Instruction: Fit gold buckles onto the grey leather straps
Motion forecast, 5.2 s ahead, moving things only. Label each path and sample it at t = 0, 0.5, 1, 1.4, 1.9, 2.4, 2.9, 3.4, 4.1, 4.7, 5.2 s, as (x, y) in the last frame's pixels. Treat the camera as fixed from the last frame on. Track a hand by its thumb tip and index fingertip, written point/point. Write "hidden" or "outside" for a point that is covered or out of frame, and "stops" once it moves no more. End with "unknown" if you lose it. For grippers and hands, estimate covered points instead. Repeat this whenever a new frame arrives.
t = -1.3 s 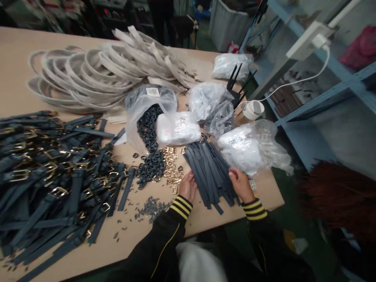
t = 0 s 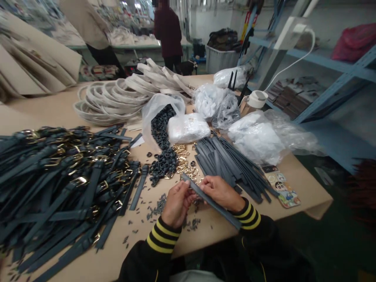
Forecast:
grey leather strap: (210, 201) (194, 249) outside outside (183, 249) (200, 246) (201, 245) (180, 239) (187, 244) (193, 230) (192, 233)
small grey keeper loop: hidden hidden hidden hidden hidden hidden (147, 180) (155, 216) (174, 233) hidden hidden
small grey keeper loop: hidden hidden hidden hidden hidden hidden hidden hidden hidden (146, 176) (154, 196)
left hand: (192, 181)/(193, 184) (176, 234)/(174, 237) (167, 267)/(164, 273) (176, 281)/(179, 272) (175, 246)/(180, 245) (173, 227)/(176, 230) (154, 185)/(153, 185) (153, 220)/(151, 217) (169, 230)/(169, 226) (151, 181)/(152, 182) (153, 197)/(153, 197)
right hand: (199, 188)/(200, 191) (186, 250)/(185, 236) outside/(180, 281) outside/(180, 281) (180, 246)/(180, 249) (190, 223)/(189, 225) (191, 218)/(190, 225) (169, 228)/(170, 239) (179, 240)/(184, 250) (182, 223)/(186, 232) (180, 224)/(181, 234)

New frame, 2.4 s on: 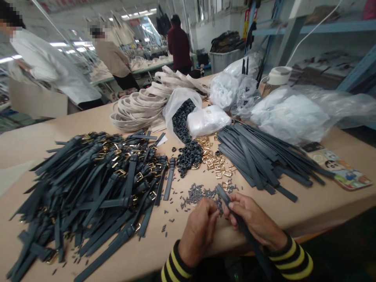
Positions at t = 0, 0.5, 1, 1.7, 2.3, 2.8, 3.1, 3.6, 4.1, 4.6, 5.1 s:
grey leather strap: (244, 229) (247, 226) (222, 218) (230, 225) (233, 212) (234, 213) (232, 223) (236, 232) (247, 206) (259, 199) (263, 229)
small grey keeper loop: hidden (177, 168) (191, 196) (213, 215) hidden hidden hidden hidden hidden hidden hidden
small grey keeper loop: hidden hidden hidden hidden (175, 164) (187, 179) (206, 205) (219, 220) hidden hidden hidden
gold buckle: hidden hidden hidden hidden hidden hidden hidden hidden hidden (232, 183) (235, 209)
left hand: (210, 209)/(215, 212) (183, 172)/(182, 172) (190, 199)/(187, 198) (207, 211)/(206, 209) (180, 169)/(181, 170) (186, 179)/(185, 181) (205, 207)/(201, 204) (221, 221)/(219, 223) (217, 188)/(217, 191) (232, 187)/(231, 191) (231, 212)/(236, 204)
right hand: (228, 205)/(227, 208) (229, 199)/(228, 207) (208, 207)/(211, 219) (220, 221)/(228, 231) (219, 205)/(225, 215) (219, 203)/(221, 215) (219, 212)/(224, 225) (223, 225)/(227, 229) (239, 201)/(239, 209) (244, 192)/(245, 196) (243, 212)/(241, 216)

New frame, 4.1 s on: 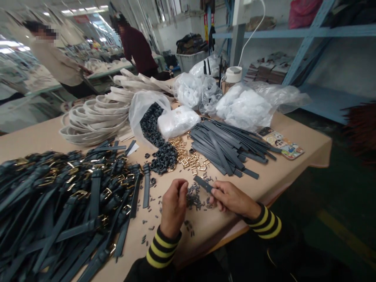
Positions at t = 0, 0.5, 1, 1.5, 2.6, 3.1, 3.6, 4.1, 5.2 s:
grey leather strap: (219, 194) (228, 185) (230, 210) (221, 207) (218, 215) (212, 215) (202, 218) (199, 223) (202, 222)
gold buckle: hidden (206, 177) (207, 200) (193, 204) (209, 217) (206, 216) (207, 218) (202, 221) hidden
left hand: (190, 185)/(191, 188) (206, 181)/(205, 185) (204, 203)/(208, 195) (199, 206)/(197, 205) (211, 208)/(208, 212) (204, 211)/(200, 220) (201, 217)/(199, 213) (197, 231)/(199, 224) (195, 216)/(192, 223)
right hand: (211, 192)/(212, 199) (215, 182)/(217, 186) (212, 200)/(212, 204) (214, 198)/(211, 199) (213, 215)/(210, 211) (210, 216)/(209, 218) (207, 222)/(211, 215) (204, 226)/(210, 230) (203, 226)/(203, 227)

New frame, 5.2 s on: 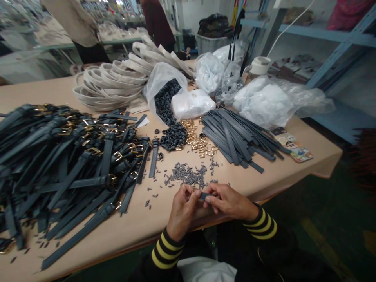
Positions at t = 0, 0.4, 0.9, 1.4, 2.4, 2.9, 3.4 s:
grey leather strap: (205, 197) (198, 179) (200, 168) (200, 176) (206, 187) (207, 185) (212, 196)
small grey keeper loop: hidden (203, 173) (191, 181) (192, 182) hidden hidden (207, 197)
small grey keeper loop: hidden (200, 177) (189, 184) (189, 186) (202, 193) (201, 195) (202, 200)
gold buckle: hidden hidden hidden hidden (192, 195) (193, 196) (188, 202)
left hand: (199, 190)/(195, 196) (193, 180)/(194, 186) (187, 180)/(192, 181) (185, 188)/(186, 190) (197, 196)/(199, 199) (198, 197)/(200, 196) (199, 202)/(197, 205)
right hand: (206, 200)/(206, 201) (209, 181)/(206, 173) (190, 202)/(189, 202) (200, 190)/(204, 194) (197, 196)/(203, 195) (200, 198)/(200, 199) (213, 201)/(214, 197)

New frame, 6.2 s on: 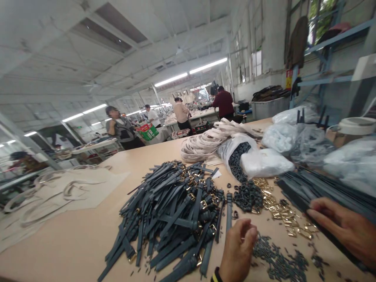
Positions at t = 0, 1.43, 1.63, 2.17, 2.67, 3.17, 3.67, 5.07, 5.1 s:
grey leather strap: (323, 229) outside outside outside outside outside outside outside outside
small grey keeper loop: hidden hidden hidden hidden hidden hidden (250, 218) (235, 197) (235, 197)
left hand: (254, 228)/(254, 222) outside outside (305, 269)/(301, 274) unknown
right hand: (304, 222)/(308, 229) (323, 272)/(328, 281) (325, 275)/outside outside unknown

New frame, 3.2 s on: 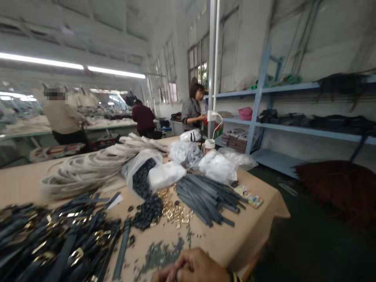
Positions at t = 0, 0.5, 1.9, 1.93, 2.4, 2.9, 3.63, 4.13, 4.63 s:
grey leather strap: (189, 269) (194, 265) (205, 265) (205, 264) (189, 249) (193, 261) (191, 270) (179, 274) (177, 270)
small grey keeper loop: hidden (135, 241) (131, 225) (131, 225) (177, 252) (178, 259) (180, 273) (172, 273) hidden
left hand: (184, 237)/(192, 249) (161, 258)/(160, 252) (137, 238)/(138, 242) (137, 238)/(138, 242) (179, 253)/(179, 248) unknown

